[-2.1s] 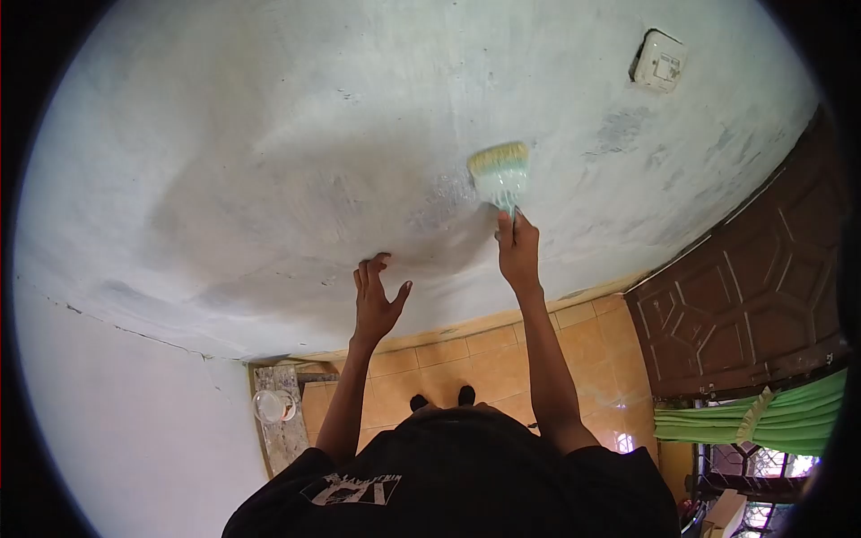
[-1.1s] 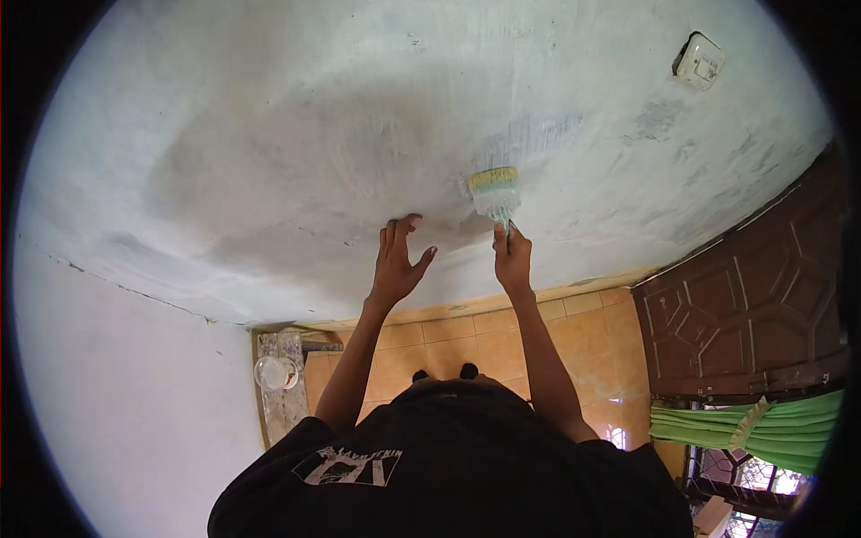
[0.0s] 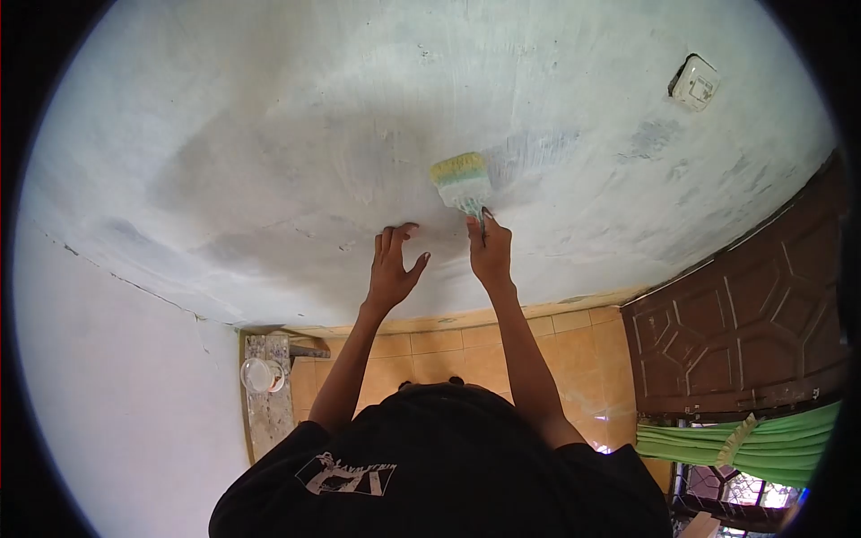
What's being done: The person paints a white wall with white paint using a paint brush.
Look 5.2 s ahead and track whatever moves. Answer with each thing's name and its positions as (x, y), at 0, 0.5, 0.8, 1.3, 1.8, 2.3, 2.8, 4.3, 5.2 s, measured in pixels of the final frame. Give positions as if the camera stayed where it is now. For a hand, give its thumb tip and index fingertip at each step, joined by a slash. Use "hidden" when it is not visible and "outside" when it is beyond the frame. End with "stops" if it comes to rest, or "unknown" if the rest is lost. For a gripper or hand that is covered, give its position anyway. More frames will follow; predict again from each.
paint brush with red-tipped handle: (468, 194) (485, 202) (520, 173) (553, 162) (556, 174) (663, 149) (652, 165) (666, 158) (636, 189)
left hand: (425, 256)/(415, 228) (424, 257)/(415, 228) (425, 257)/(415, 227) (433, 250)/(418, 226) (477, 260)/(463, 237) (529, 263)/(522, 238) (537, 264)/(531, 239) (541, 275)/(535, 248) (543, 275)/(536, 247)
right hand: (473, 219)/(475, 227) (484, 218)/(483, 230) (517, 197)/(514, 218) (552, 190)/(546, 212) (557, 194)/(553, 214) (660, 168)/(645, 187) (650, 184)/(639, 207) (664, 178)/(652, 200) (643, 212)/(639, 226)

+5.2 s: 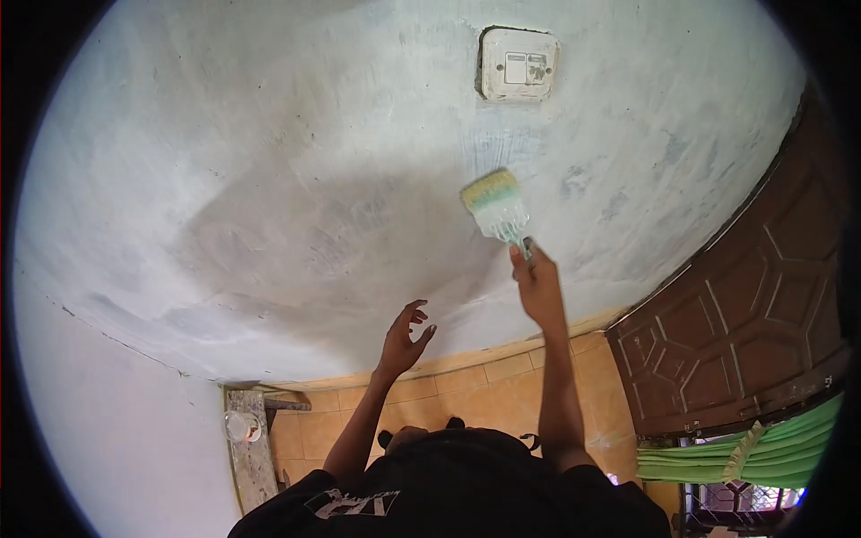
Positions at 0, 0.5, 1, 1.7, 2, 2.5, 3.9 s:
paint brush with red-tipped handle: (504, 221) (519, 184) (514, 170) (512, 176) (514, 169) (505, 166) (494, 175)
right hand: (515, 246)/(518, 262) (544, 180)/(552, 155) (527, 165)/(538, 141) (524, 182)/(526, 139) (520, 176)/(526, 148) (516, 162)/(521, 137) (505, 177)/(510, 150)

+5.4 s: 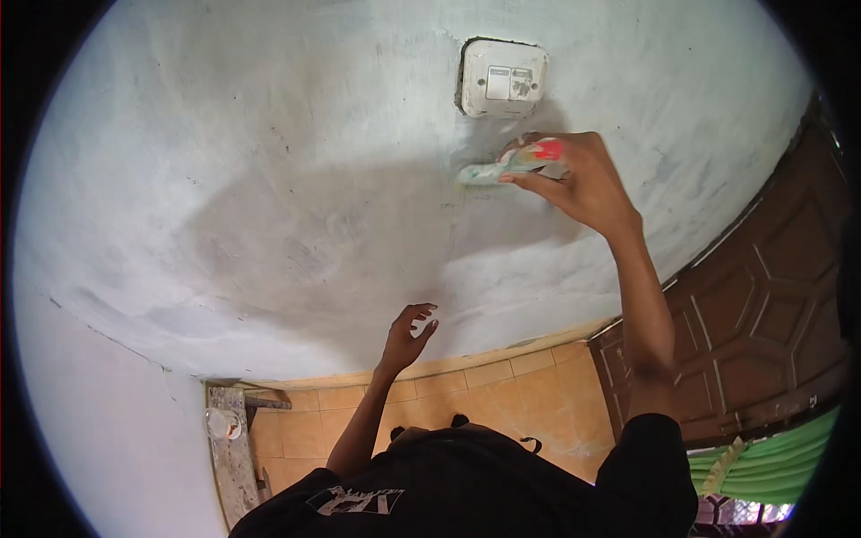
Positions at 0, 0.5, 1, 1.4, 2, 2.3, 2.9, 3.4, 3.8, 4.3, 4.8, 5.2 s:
paint brush with red-tipped handle: (503, 167) (540, 137) (508, 165) (478, 257) (486, 191) (475, 205) (530, 161) (511, 202) (512, 201) (516, 175) (547, 140) (586, 141)
left hand: (436, 324)/(432, 308) (429, 327)/(425, 311) (426, 330)/(422, 315) (423, 338)/(419, 323) (420, 342)/(417, 326) (420, 340)/(416, 325) (412, 329)/(401, 305) (425, 323)/(416, 301) (428, 325)/(420, 305) (432, 327)/(425, 307) (432, 328)/(424, 309) (428, 316)/(416, 293)
right hand: (512, 181)/(514, 153) (544, 156)/(550, 128) (531, 188)/(530, 177) (488, 279)/(484, 272) (495, 197)/(500, 179) (478, 211)/(480, 190) (540, 166)/(542, 151) (520, 213)/(517, 190) (525, 207)/(525, 182) (519, 180)/(524, 162) (551, 147)/(558, 134) (590, 144)/(596, 134)

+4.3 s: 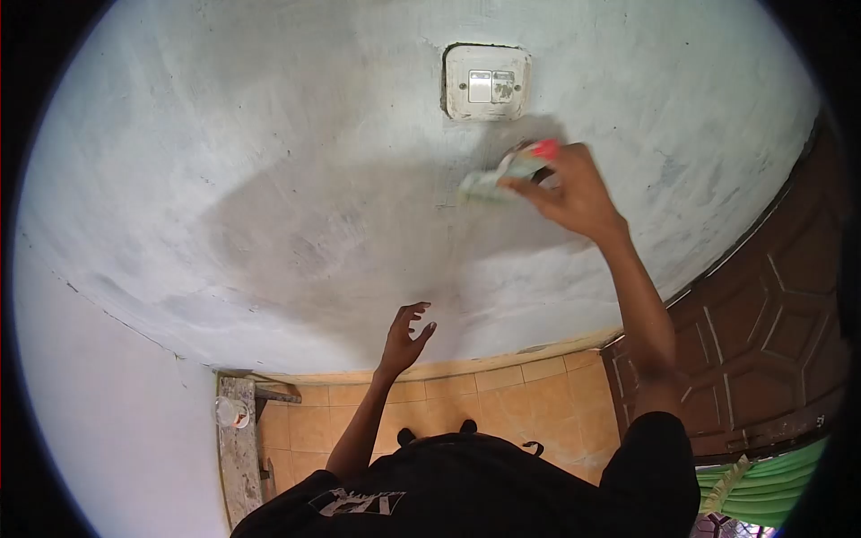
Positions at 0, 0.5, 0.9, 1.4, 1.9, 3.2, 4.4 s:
paint brush with red-tipped handle: (504, 176) (534, 141) (576, 142) (623, 186) (583, 214) (614, 175) (549, 147)
left hand: (433, 326)/(427, 306) (434, 327)/(426, 308) (430, 315)/(419, 292) (447, 315)/(422, 287) (456, 319)/(430, 289) (463, 314)/(438, 281) (460, 314)/(437, 281)
right hand: (507, 181)/(513, 164) (537, 148)/(545, 135) (580, 144)/(588, 134) (623, 192)/(626, 178) (590, 219)/(590, 209) (614, 180)/(618, 160) (551, 156)/(559, 143)

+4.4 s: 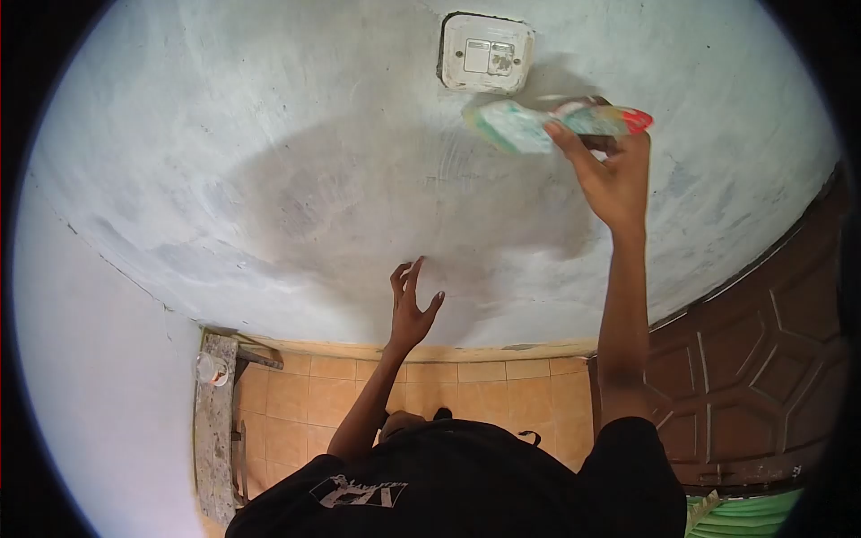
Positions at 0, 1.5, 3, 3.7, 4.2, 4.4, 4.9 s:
paint brush with red-tipped handle: (542, 125) (641, 178) (620, 194) (568, 215) (630, 208) (566, 224) (581, 243)
left hand: (440, 296)/(422, 259) (456, 299)/(424, 259) (458, 300)/(430, 258) unknown
right hand: (543, 134)/(554, 123) (635, 188)/(643, 181) (628, 200)/(632, 197) (585, 221)/(591, 215) (644, 221)/(646, 217) (577, 225)/(583, 218) (605, 257)/(604, 256)

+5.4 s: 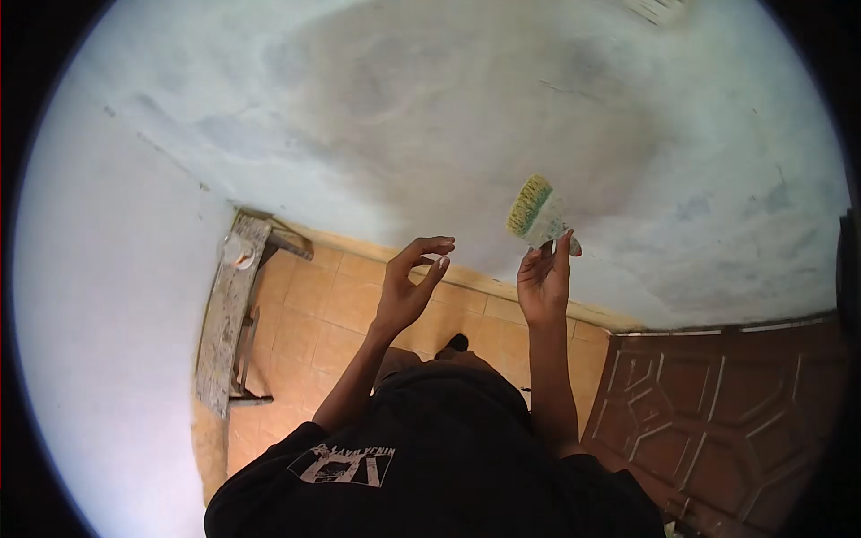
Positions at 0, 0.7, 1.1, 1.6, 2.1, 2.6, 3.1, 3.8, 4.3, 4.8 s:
paint brush with red-tipped handle: (543, 219) (250, 283) (199, 278) (162, 246) (181, 241) (223, 245) (225, 249) (228, 248) (221, 245) (220, 247)
left hand: (446, 259)/(451, 243) (219, 331)/(217, 318) (188, 316)/(185, 305) (156, 287)/(154, 279) (160, 276)/(161, 270) (218, 266)/(214, 262) stops
right hand: (568, 235)/(557, 233) (264, 286)/(254, 285) (209, 275)/(202, 275) (168, 238)/(162, 243) (184, 237)/(184, 238) (221, 243)/(227, 243) (221, 252)/(227, 247) (225, 253)/(229, 245) (218, 247)/(225, 244) (218, 250)/(223, 246)

